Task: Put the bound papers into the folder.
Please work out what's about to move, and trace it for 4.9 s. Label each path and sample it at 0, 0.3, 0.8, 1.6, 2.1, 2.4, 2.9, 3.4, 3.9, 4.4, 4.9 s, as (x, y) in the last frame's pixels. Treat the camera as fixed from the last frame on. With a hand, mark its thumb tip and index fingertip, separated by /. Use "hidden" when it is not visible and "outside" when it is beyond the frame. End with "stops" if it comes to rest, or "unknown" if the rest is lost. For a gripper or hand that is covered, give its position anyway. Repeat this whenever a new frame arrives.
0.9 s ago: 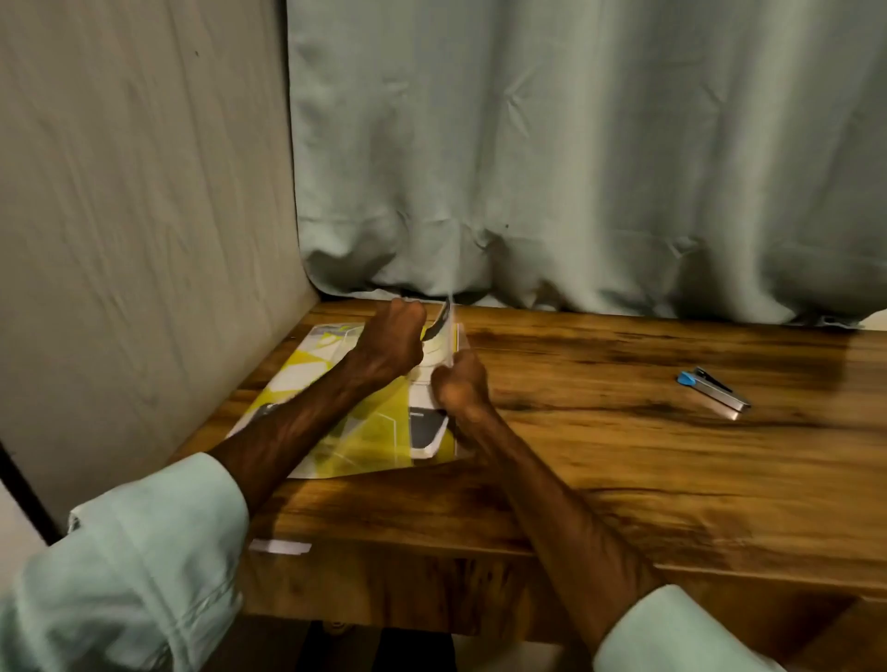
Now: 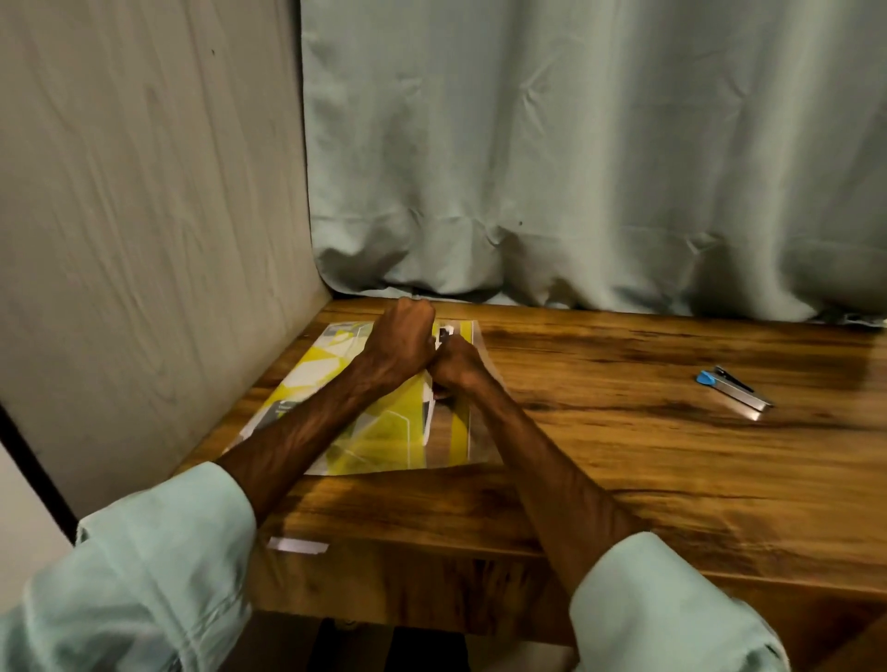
yellow translucent plastic folder: (367, 398) (361, 407) (346, 408) (347, 415) (346, 414) (348, 410) (350, 410) (352, 406) (349, 397) stops
blue and silver stapler: (733, 389) (733, 389) (733, 389) (733, 389) (733, 389) (733, 389) (733, 389) (733, 389) (729, 379) (590, 334) (402, 302)
left hand: (427, 333)/(418, 332) (427, 373)/(427, 371) (413, 387)/(414, 377) (376, 392)/(399, 383) (381, 389)/(401, 381) (376, 391)/(399, 383) (384, 385)/(400, 378) (381, 384)/(395, 369) (567, 383)/(570, 384) (505, 353)/(505, 346) (438, 355)/(418, 347)
right hand: (428, 357)/(433, 359) (488, 387)/(503, 380) (457, 364)/(464, 371) (428, 385)/(412, 387) (421, 397)/(418, 390) (443, 393)/(415, 387) (439, 402)/(428, 400) (455, 390)/(434, 369) (700, 384)/(730, 378) (584, 347)/(589, 342) (413, 311)/(410, 295)

